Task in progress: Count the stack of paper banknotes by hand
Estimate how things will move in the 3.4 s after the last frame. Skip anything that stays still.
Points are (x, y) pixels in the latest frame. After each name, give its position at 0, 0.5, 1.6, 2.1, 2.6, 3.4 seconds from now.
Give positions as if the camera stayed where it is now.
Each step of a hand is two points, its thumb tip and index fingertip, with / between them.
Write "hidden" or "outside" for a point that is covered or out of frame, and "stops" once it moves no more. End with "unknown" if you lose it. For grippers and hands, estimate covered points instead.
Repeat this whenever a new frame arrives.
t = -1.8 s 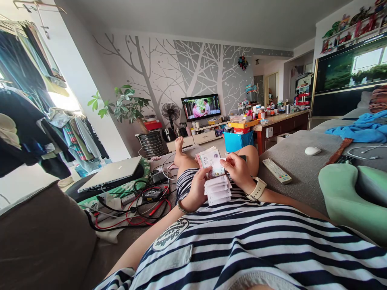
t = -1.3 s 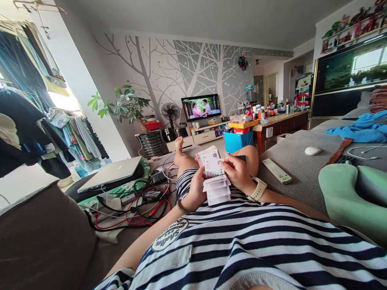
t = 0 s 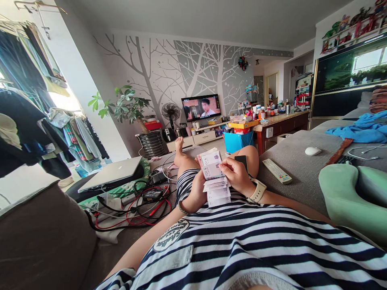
left hand: (213, 164)/(214, 157) (213, 165)/(215, 157) (210, 166)/(216, 164) stops

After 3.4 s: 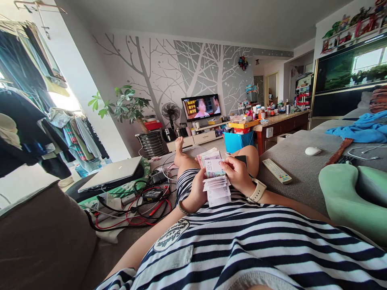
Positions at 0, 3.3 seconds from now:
left hand: (212, 166)/(215, 165) (209, 159)/(213, 155)

